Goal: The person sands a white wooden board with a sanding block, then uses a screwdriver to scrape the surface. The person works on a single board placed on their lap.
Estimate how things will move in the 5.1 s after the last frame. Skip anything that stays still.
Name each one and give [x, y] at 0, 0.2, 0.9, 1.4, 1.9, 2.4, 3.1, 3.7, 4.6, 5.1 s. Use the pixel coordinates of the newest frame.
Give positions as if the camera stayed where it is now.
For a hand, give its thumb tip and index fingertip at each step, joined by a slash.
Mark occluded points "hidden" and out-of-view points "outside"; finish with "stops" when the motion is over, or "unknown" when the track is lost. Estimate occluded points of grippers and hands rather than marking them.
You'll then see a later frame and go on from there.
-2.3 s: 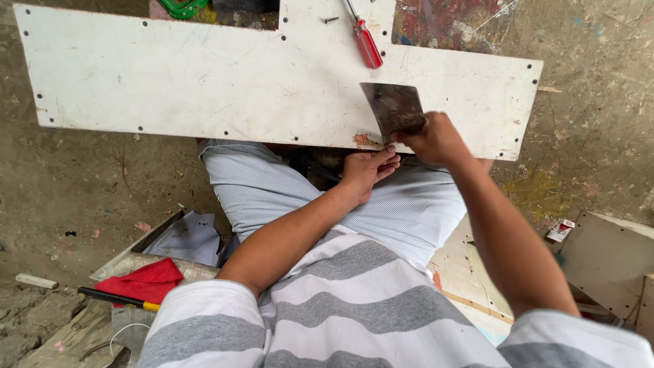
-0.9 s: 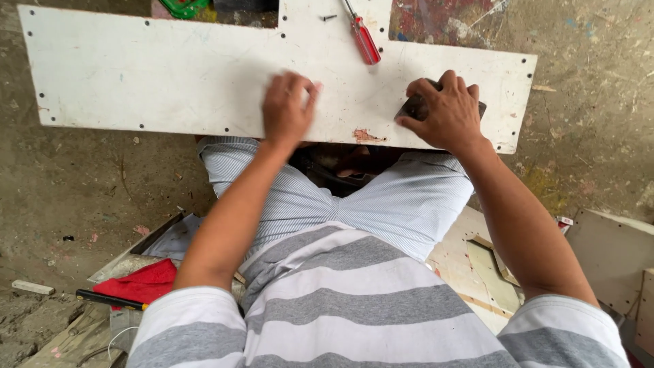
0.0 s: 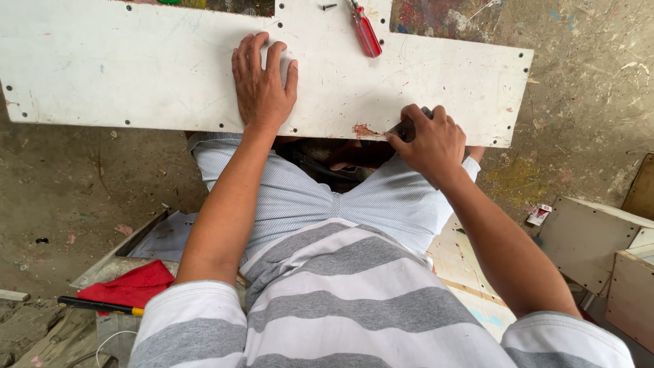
rectangular metal scraper plate: [413, 133] [412, 146] [406, 168] [384, 170] [427, 157] [439, 106] [426, 108] [418, 87] [366, 99] [359, 116]
left hand: [292, 62]/[283, 50] [292, 62]/[283, 50] [292, 60]/[283, 47] [293, 60]/[284, 48] [299, 67]/[292, 54] [373, 137]/[369, 142] [335, 94]/[333, 93] [392, 116]/[391, 116] [368, 126]/[363, 132] [367, 135]/[365, 149]
right hand: [386, 133]/[406, 115] [386, 135]/[408, 126] [395, 141]/[403, 148] [386, 148]/[389, 150] [440, 140]/[440, 147] [464, 92]/[466, 107] [436, 99]/[453, 84] [414, 103]/[449, 55] [385, 120]/[391, 106] [377, 126]/[377, 98]

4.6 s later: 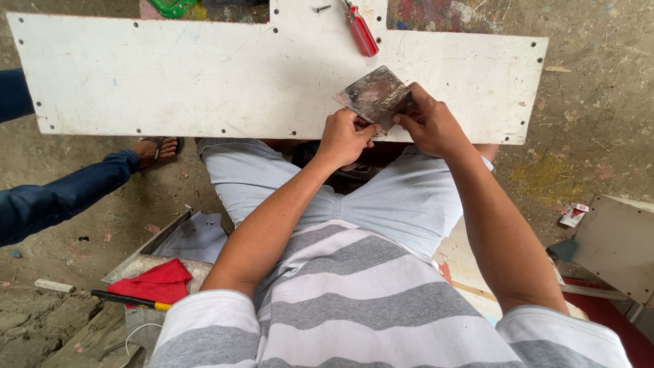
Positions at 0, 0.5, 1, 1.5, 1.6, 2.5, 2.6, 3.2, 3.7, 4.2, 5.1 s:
rectangular metal scraper plate: [376, 98] [368, 116] [365, 111] [360, 122] [361, 123] [366, 102] [390, 110] [398, 180] [372, 179] [506, 159] [539, 145]
left hand: [378, 125]/[373, 131] [376, 134]/[375, 148] [374, 135]/[371, 154] [372, 138]/[366, 161] [371, 140]/[367, 159] [380, 139]/[372, 145] [392, 151]/[386, 149] [391, 151]/[392, 158] [381, 143]/[378, 145] [392, 141]/[387, 145] [363, 146]/[340, 146]
right hand: [396, 118]/[401, 104] [386, 125]/[386, 97] [384, 131]/[390, 107] [383, 132]/[384, 110] [384, 133]/[384, 111] [393, 134]/[393, 111] [416, 125]/[411, 107] [405, 148]/[404, 153] [393, 156]/[389, 163] [540, 146]/[533, 144] [579, 130]/[562, 118]

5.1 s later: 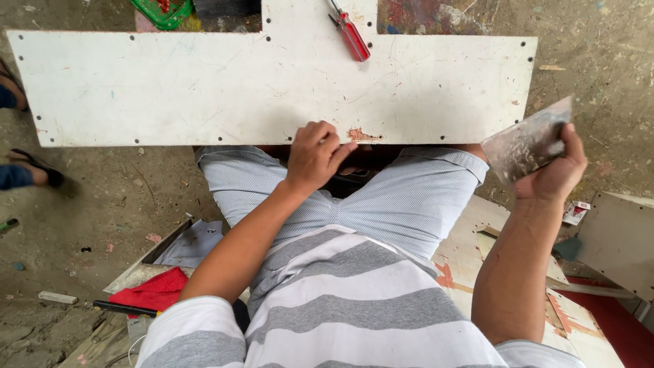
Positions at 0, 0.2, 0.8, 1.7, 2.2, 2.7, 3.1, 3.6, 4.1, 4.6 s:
rectangular metal scraper plate: [529, 142] [505, 121] [462, 87] [429, 15] stops
red-handled screwdriver: [348, 27] [348, 27] [348, 27] [363, 69] [456, 95] [557, 122] [526, 133] [470, 166] [443, 167] [437, 160]
small black screw: [333, 19] [333, 19] hidden hidden [370, 76] [363, 103] [371, 126] [380, 154] [380, 150] [378, 146]
left hand: [356, 148]/[334, 149] [376, 152]/[382, 140] [309, 78]/[308, 73] [349, 74]/[345, 58] [371, 73]/[374, 72] [380, 93]/[387, 85] [395, 146]/[399, 137] [393, 150]/[396, 147] [393, 149]/[396, 145] [393, 148]/[393, 141]
right hand: [565, 127]/[549, 115] [518, 121]/[519, 113] [458, 99]/[467, 83] [379, 81]/[386, 61] [425, 103]/[438, 73] [546, 134]/[557, 118] [530, 156]/[529, 138] [493, 178]/[486, 156] [466, 167]/[459, 153] [462, 157]/[452, 142]

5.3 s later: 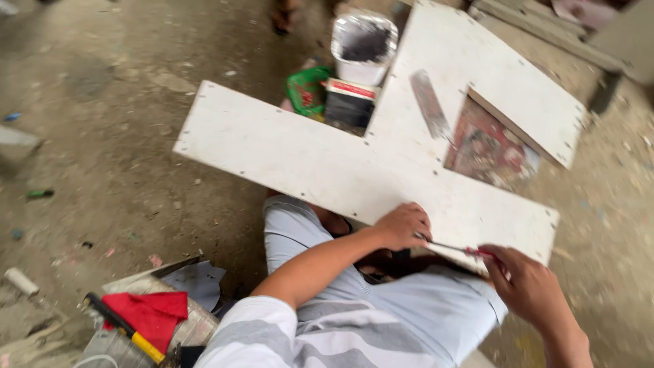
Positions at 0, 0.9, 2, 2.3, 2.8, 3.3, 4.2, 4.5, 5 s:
red-handled screwdriver: [472, 252] [458, 247] [452, 242] [452, 243] [450, 244] [454, 245] [448, 245] stops
right hand: [490, 266]/[481, 251] [461, 243]/[460, 236] [455, 240]/[452, 210] [449, 238]/[452, 207] [451, 250]/[446, 235] [453, 243]/[460, 238] [453, 250]/[444, 237] [447, 246]/[438, 228] [441, 235]/[459, 235]

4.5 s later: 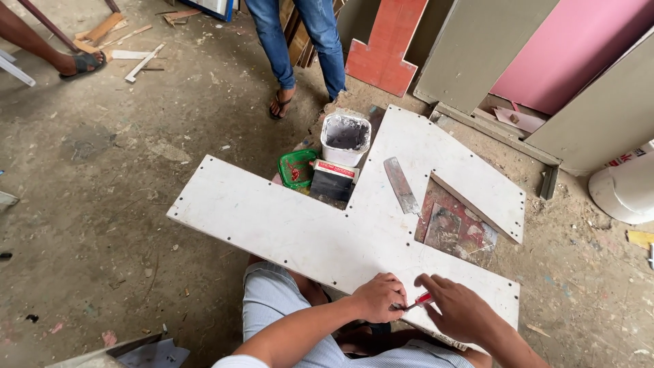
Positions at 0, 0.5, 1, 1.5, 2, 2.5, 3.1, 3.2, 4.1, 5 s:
red-handled screwdriver: [421, 301] [422, 301] [424, 304] [428, 308] [434, 310] [428, 308] [421, 306] [422, 306] [459, 253] [449, 290]
small black screw: [399, 307] [399, 305] [400, 306] [402, 305] [405, 304] [404, 305] [403, 306] [403, 303] [433, 247] [430, 287]
left hand: [403, 315]/[403, 311] [403, 314]/[405, 308] [406, 314]/[405, 309] [412, 310]/[415, 308] [413, 311]/[415, 308] [414, 311]/[410, 307] [412, 312]/[413, 308] [410, 310]/[412, 307] [431, 243]/[439, 244] [437, 296]/[435, 288]
right hand: [423, 305]/[415, 288] [417, 295]/[434, 295] [428, 307]/[422, 296] [431, 298]/[445, 297] [437, 307]/[434, 287] [437, 319]/[426, 293] [442, 307]/[436, 307] [425, 297]/[446, 312] [474, 263]/[482, 262] [463, 295]/[462, 287]

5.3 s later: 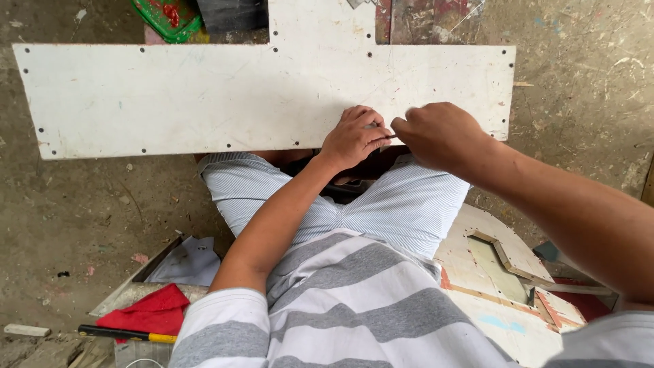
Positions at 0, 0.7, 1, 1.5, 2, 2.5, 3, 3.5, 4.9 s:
red-handled screwdriver: [394, 135] [400, 131] [396, 133] [386, 141] [378, 149] [382, 146] [383, 144] [375, 147] [381, 152]
small black screw: [382, 136] [377, 140] [377, 140] [377, 141] [371, 148] [374, 146] [373, 146] [369, 147] hidden
left hand: [390, 141]/[386, 137] [378, 149]/[381, 134] [378, 150]/[381, 136] [379, 163]/[367, 172] [357, 143]/[346, 157] [359, 139]/[350, 153] [357, 142]/[347, 154] [353, 141]/[345, 154] [370, 160]/[368, 167]
right hand: [419, 142]/[411, 135] [413, 137]/[413, 117] [405, 137]/[413, 121] [405, 145]/[406, 139] [401, 159]/[402, 156] [406, 152]/[405, 149] [408, 144]/[406, 144] [409, 147]/[396, 144] [403, 156]/[375, 148]

